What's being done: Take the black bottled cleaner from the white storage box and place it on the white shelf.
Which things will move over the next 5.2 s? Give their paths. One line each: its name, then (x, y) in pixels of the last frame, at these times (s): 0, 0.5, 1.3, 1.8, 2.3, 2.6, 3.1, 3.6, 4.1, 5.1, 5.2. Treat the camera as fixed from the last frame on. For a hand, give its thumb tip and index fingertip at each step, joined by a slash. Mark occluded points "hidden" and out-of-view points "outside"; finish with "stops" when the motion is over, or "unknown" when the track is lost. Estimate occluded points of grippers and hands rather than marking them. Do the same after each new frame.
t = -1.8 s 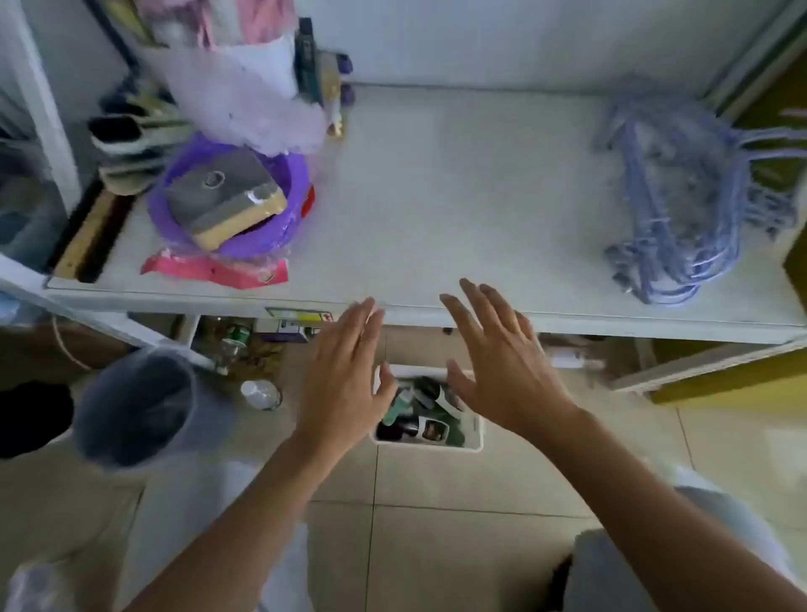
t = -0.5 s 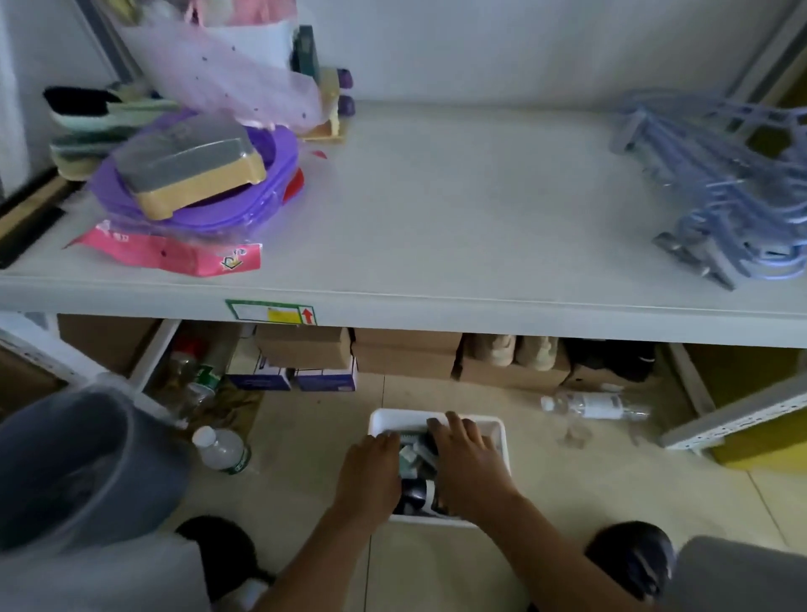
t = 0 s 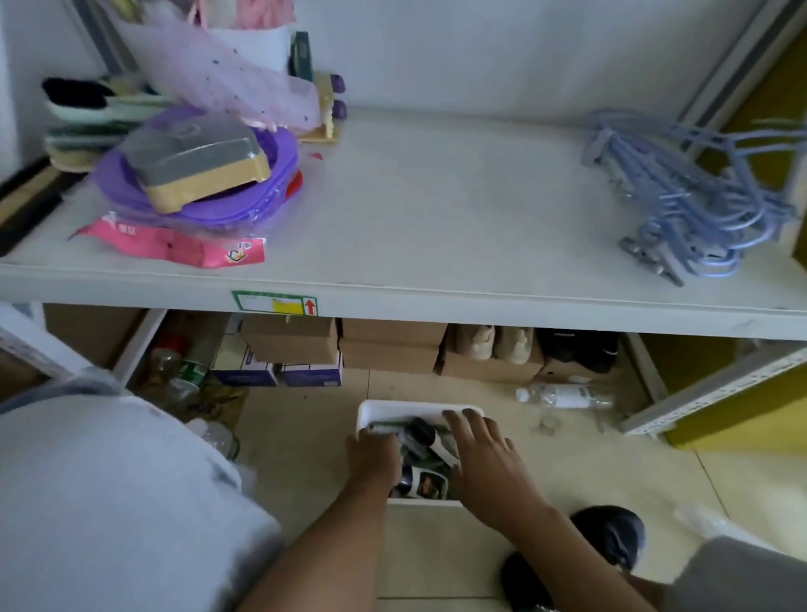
white cleaner bottle with black cap: (420, 483) (396, 479) (392, 484) (428, 483) (423, 481) (421, 469) (396, 354) (394, 236) (387, 113) (387, 140) (387, 140)
white cleaner bottle with black cap: (432, 440) (432, 440) (432, 440) (426, 434) (420, 446) (418, 425) (449, 329) (456, 190) (431, 121) stops
left hand: (392, 459)/(390, 447) (380, 459)/(389, 457) (372, 453)/(387, 434) (403, 476)/(413, 470) (404, 484)/(394, 473) (405, 464)/(405, 461) (406, 341)/(402, 306) (410, 192)/(391, 169) (386, 115)/(379, 69) (398, 285)/(406, 260) (386, 334)/(387, 307)
right hand: (453, 466)/(448, 405) (414, 475)/(412, 462) (414, 476)/(412, 471) (438, 463)/(440, 425) (431, 457)/(430, 433) (420, 434)/(424, 416) (431, 344)/(424, 312) (441, 200)/(441, 185) (426, 146)/(428, 123) (411, 312)/(394, 268) (410, 353)/(382, 316)

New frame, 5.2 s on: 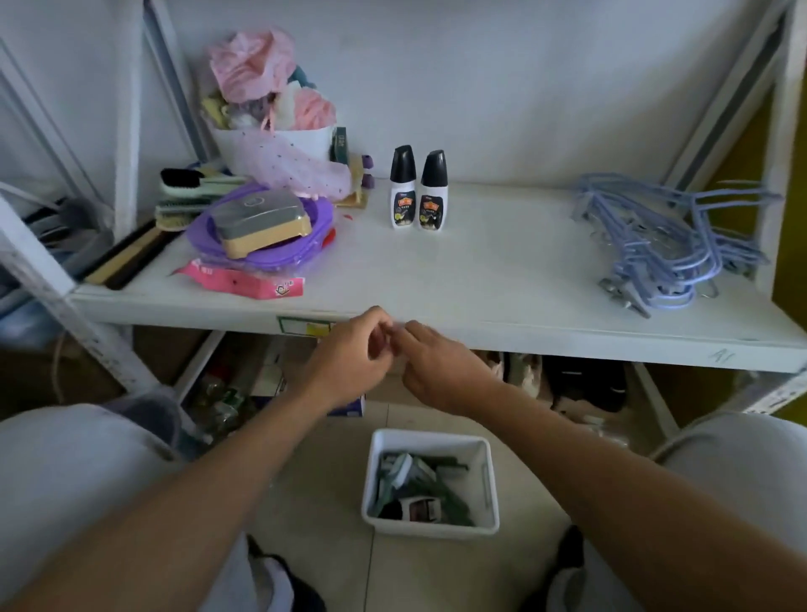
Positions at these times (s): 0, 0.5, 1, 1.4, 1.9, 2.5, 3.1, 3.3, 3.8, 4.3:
white cleaner bottle with black cap: (412, 510) (412, 510) (428, 497) (420, 459) (377, 419) (372, 444) (377, 459) (380, 458) (381, 419) (418, 276)
black and yellow tube: hidden hidden hidden hidden (384, 502) (395, 510) (397, 509) (400, 498) (408, 440) (466, 290)
left hand: (392, 349)/(393, 328) (404, 482)/(408, 482) (411, 497)/(409, 498) (419, 471)/(417, 457) (377, 410)/(376, 406) (385, 426)/(382, 431) (388, 440)/(389, 444) (391, 437)/(392, 441) (396, 391)/(397, 396) (445, 251)/(428, 251)
right hand: (412, 367)/(391, 337) (456, 484)/(456, 482) (446, 503)/(447, 505) (450, 506)/(447, 505) (427, 467)/(412, 442) (399, 491)/(402, 491) (392, 493)/(390, 506) (390, 478)/(389, 496) (399, 430)/(410, 453) (463, 304)/(476, 313)

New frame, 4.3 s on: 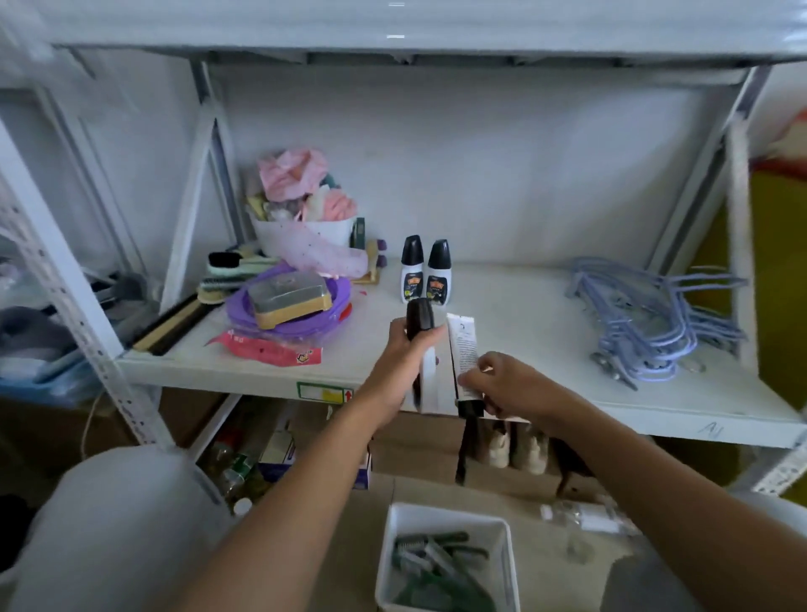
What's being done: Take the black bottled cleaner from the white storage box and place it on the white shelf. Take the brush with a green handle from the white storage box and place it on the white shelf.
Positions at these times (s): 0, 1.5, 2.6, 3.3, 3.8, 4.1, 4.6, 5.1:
white cleaner bottle with black cap: (422, 351) (437, 277) stops
black and yellow tube: (465, 363) (516, 292) stops
green-handled brush with white bristles: hidden hidden hidden (436, 591) (433, 600) (429, 593) (421, 541) (411, 392)
green-handled brush with white bristles: hidden hidden hidden (441, 559) (438, 573) (441, 565) (452, 518) (453, 412)
left hand: (444, 330)/(431, 329) (469, 330)/(450, 293) (401, 540)/(411, 516) (430, 602)/(433, 596) (418, 596)/(422, 595) (422, 590)/(424, 591) (429, 566)/(414, 546) (429, 395)/(401, 386)
right hand: (461, 376)/(473, 384) (505, 323)/(526, 308) (472, 532)/(457, 517) (445, 600)/(459, 557) (453, 595)/(459, 574) (451, 584)/(455, 575) (467, 515)/(465, 509) (451, 420)/(458, 420)

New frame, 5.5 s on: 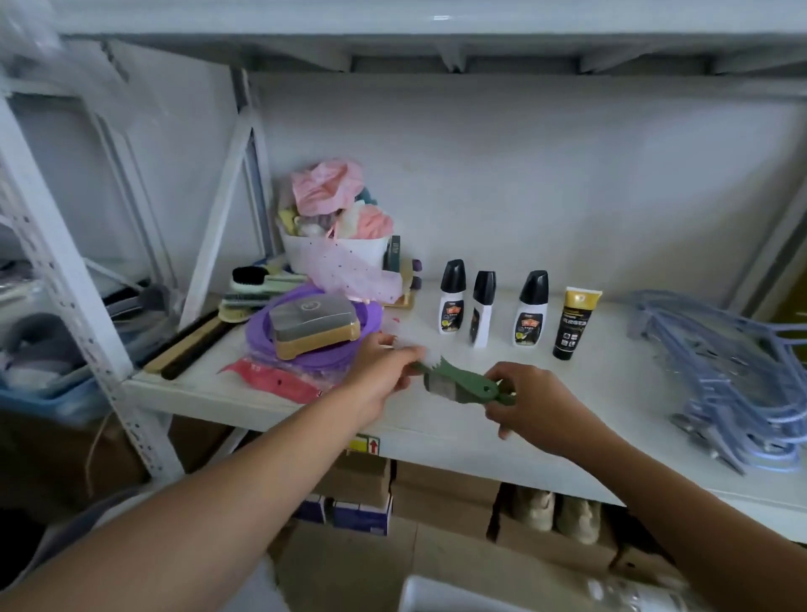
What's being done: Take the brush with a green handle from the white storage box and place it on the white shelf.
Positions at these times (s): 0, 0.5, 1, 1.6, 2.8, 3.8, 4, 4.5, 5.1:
green-handled brush with white bristles: hidden hidden hidden hidden outside (539, 397) (530, 387) (512, 374) (517, 384)
left hand: (426, 354)/(411, 343) (435, 349)/(426, 336) (434, 390)/(446, 374) (419, 567)/(445, 521) (402, 565)/(433, 541) (464, 445)/(451, 432) (493, 454)/(482, 436) (491, 459)/(490, 446) (454, 518)/(466, 506)
right hand: (488, 405)/(483, 398) (481, 392)/(472, 366) (486, 430)/(478, 391) (492, 598)/(475, 572) outside (553, 418)/(545, 401) (539, 404)/(540, 393) (518, 391)/(524, 363) (480, 559)/(479, 536)

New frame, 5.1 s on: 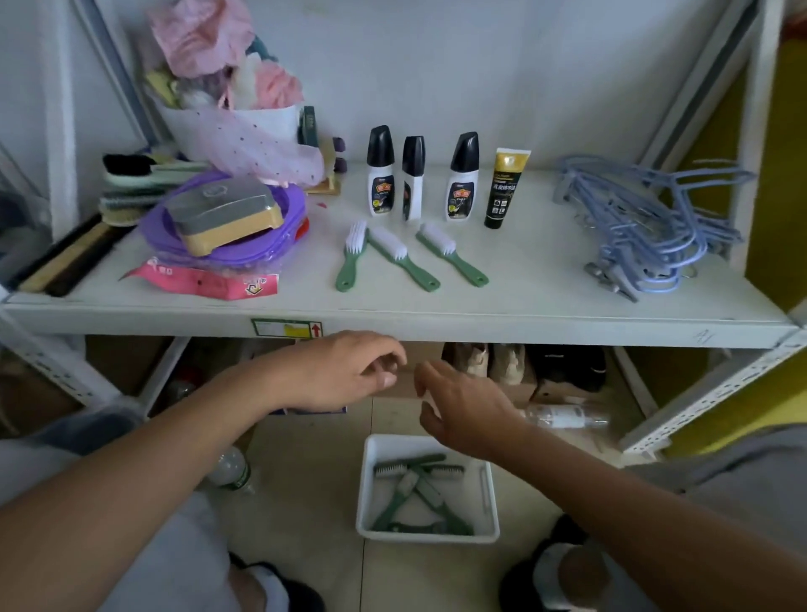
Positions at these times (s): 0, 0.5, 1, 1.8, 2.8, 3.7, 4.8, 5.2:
green-handled brush with white bristles: (440, 505) (440, 505) (428, 493) (412, 471) (500, 247) (475, 243) (484, 250) (484, 250)
left hand: (398, 371)/(409, 362) (389, 407)/(394, 401) (376, 455)/(390, 459) (358, 445)/(353, 442) (406, 378)/(427, 339) (388, 367)/(414, 320) (379, 432)/(395, 412) (370, 431)/(393, 413)
right hand: (425, 403)/(423, 386) (450, 475)/(453, 478) (437, 495)/(442, 490) (433, 467)/(424, 450) (489, 249)/(501, 229) (470, 266)/(478, 237) (432, 500)/(429, 484) unknown

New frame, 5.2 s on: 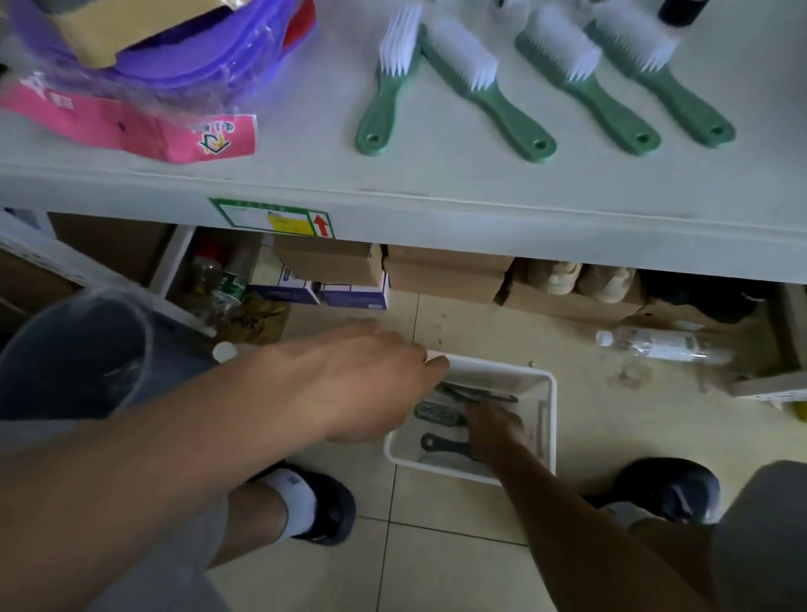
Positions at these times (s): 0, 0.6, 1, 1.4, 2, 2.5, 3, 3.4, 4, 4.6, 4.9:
green-handled brush with white bristles: (447, 434) (444, 427) (431, 419) (557, 378) outside (763, 86) (739, 86) stops
left hand: (405, 383)/(441, 356) (391, 404)/(417, 387) (395, 403)/(416, 394) (473, 337)/(495, 299) (473, 224)/(511, 171) (467, 238)/(509, 193) (471, 240)/(506, 204) (459, 308)/(462, 286) (409, 377)/(426, 331) (401, 372)/(415, 343) (404, 372)/(415, 345)

